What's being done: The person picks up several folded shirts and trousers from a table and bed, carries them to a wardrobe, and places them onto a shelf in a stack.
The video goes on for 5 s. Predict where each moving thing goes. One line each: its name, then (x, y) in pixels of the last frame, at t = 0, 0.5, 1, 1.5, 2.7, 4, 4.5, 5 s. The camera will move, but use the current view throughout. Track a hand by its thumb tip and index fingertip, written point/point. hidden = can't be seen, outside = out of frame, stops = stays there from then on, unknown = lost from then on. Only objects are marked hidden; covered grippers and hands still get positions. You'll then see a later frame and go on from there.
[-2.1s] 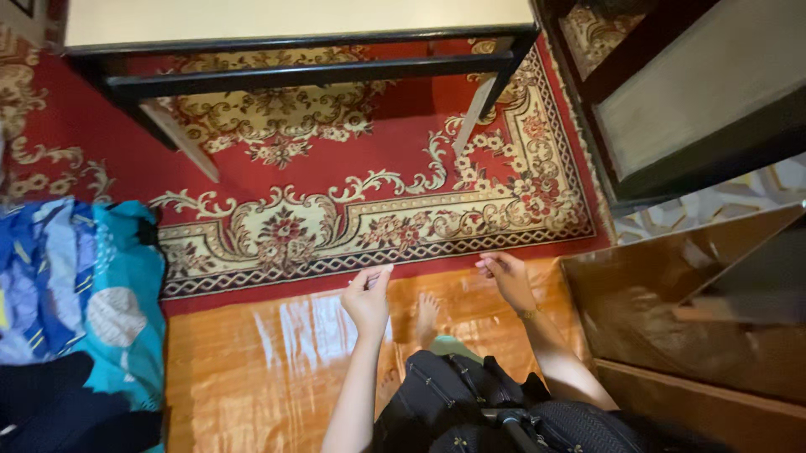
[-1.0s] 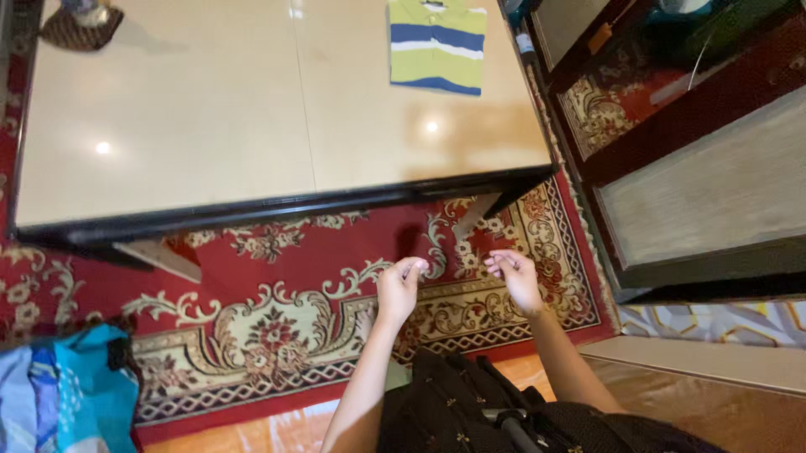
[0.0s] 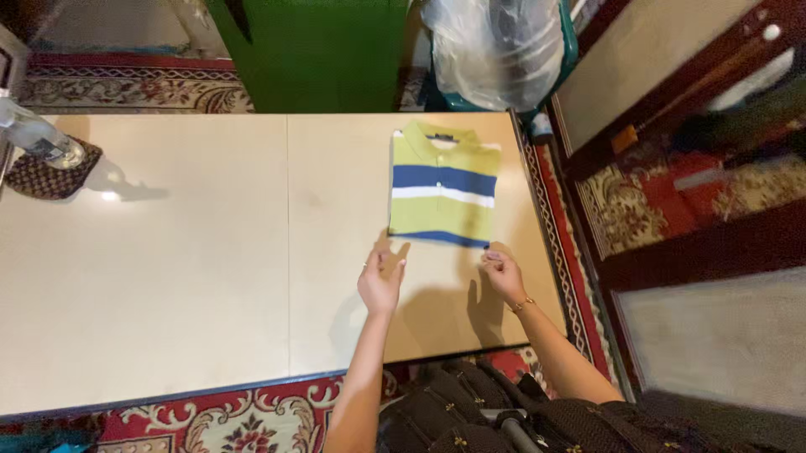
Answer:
folded green, navy and white striped polo shirt: (442, 186) (446, 184) (436, 250) (437, 272) (361, 352) outside outside outside
left hand: (403, 263)/(385, 253) (402, 219)/(388, 209) (398, 314)/(386, 295) (397, 278)/(380, 271) (326, 371)/(315, 368) outside outside outside
right hand: (484, 260)/(485, 249) (481, 227)/(486, 219) (493, 288)/(500, 285) (491, 247)/(485, 251) (391, 315)/(383, 305) outside outside outside

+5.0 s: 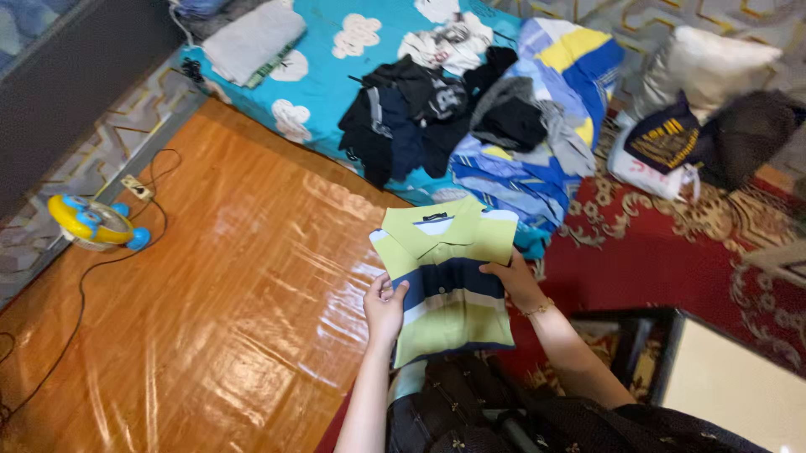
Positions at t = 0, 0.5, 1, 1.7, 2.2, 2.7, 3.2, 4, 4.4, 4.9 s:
folded green, navy and white striped polo shirt: (447, 283) (392, 236) (334, 178) (229, 174) (91, 230) (15, 272) outside outside outside outside
left hand: (404, 282)/(396, 271) (349, 241)/(342, 235) (294, 183)/(286, 183) (196, 195)/(183, 200) (68, 265)/(50, 273) (7, 302)/outside outside outside outside outside
right hand: (483, 267)/(483, 249) (419, 214)/(418, 196) (351, 150)/(346, 137) (230, 138)/(222, 134) (80, 199)/(72, 198) outside outside outside outside outside

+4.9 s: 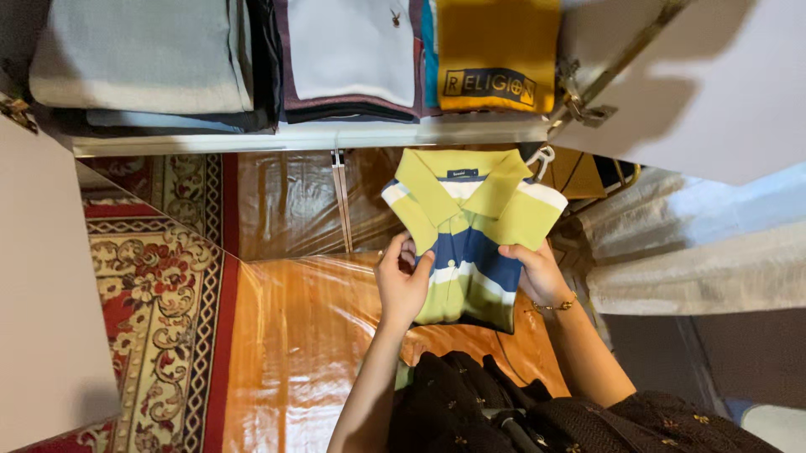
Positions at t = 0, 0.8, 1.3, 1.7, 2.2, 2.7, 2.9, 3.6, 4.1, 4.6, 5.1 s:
folded green, navy and white striped polo shirt: (469, 242) (412, 103) (381, 20) (378, 33) (363, 29) (355, 30) (360, 53) stops
left hand: (429, 253)/(418, 235) (392, 106)/(384, 91) outside outside (320, 12)/outside (329, 60)/(306, 28) (334, 103)/(294, 76) (414, 231)/(347, 211) (379, 308)/(299, 301) (338, 425)/(244, 436) outside
right hand: (504, 249)/(502, 229) (410, 122)/(411, 90) outside outside (386, 21)/outside (391, 84)/(408, 48) (395, 126)/(410, 85) (448, 204)/(453, 165) (404, 276)/(400, 237) (355, 410)/(337, 379) outside

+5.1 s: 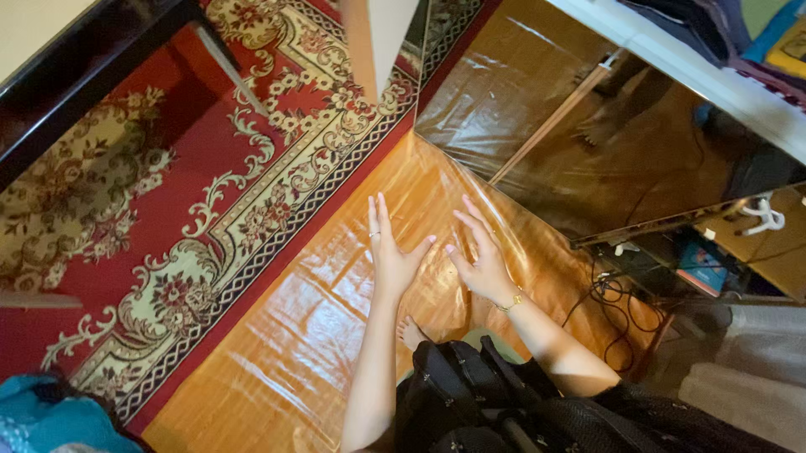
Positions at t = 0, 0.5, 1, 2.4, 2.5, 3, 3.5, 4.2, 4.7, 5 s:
left hand: (436, 238)/(378, 191) (381, 233)/(314, 205) (327, 205)/(255, 201) outside outside outside outside outside outside outside
right hand: (448, 248)/(454, 213) (403, 241)/(397, 211) (354, 204)/(337, 180) outside outside outside outside outside outside outside

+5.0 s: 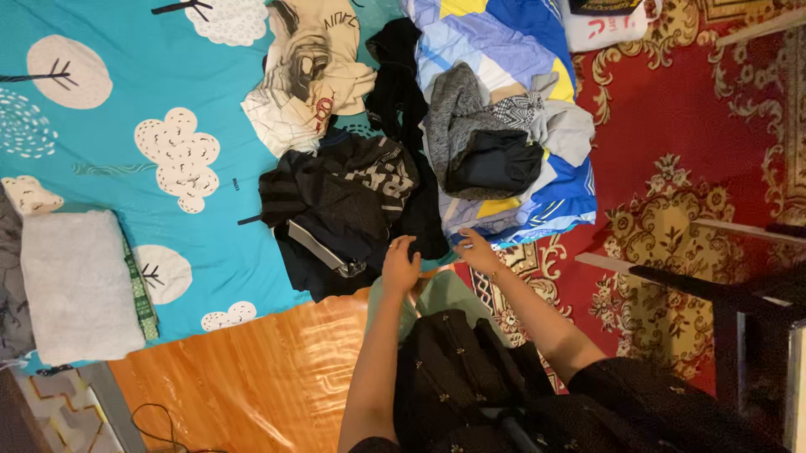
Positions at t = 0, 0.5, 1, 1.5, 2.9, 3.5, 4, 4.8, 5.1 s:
black trousers: (426, 214) (426, 214) (426, 214) (420, 215) (549, 307) (599, 367) outside outside outside
left hand: (418, 254)/(414, 237) (397, 236)/(399, 227) (389, 232)/(388, 225) (390, 239)/(389, 228) (458, 283)/(465, 254) outside/(722, 448) outside/(680, 450) outside outside
right hand: (452, 247)/(457, 228) (437, 235)/(441, 217) (424, 230)/(431, 220) (420, 223)/(423, 220) (632, 311)/(635, 256) (595, 383)/(602, 369) outside outside outside

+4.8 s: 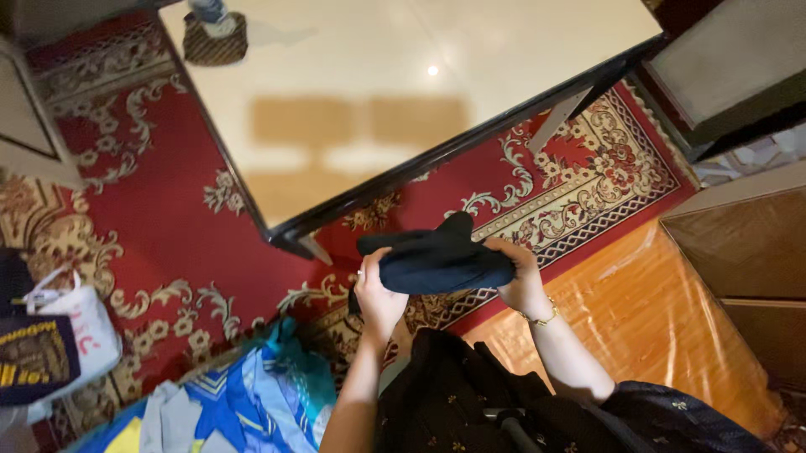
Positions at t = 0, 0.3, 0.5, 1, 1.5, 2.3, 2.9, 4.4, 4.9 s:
black trousers: (441, 262) (497, 201) (520, 173) (561, 88) outside (423, 12) (430, 8) outside outside
left hand: (406, 272)/(389, 251) (422, 215)/(418, 187) (429, 190)/(420, 167) (465, 108)/(458, 91) outside (394, 77)/(375, 67) (402, 66)/(385, 63) outside outside
right hand: (484, 266)/(482, 254) (562, 199)/(560, 196) (597, 153)/(598, 148) (652, 51)/(651, 38) outside (507, 8)/outside outside outside outside

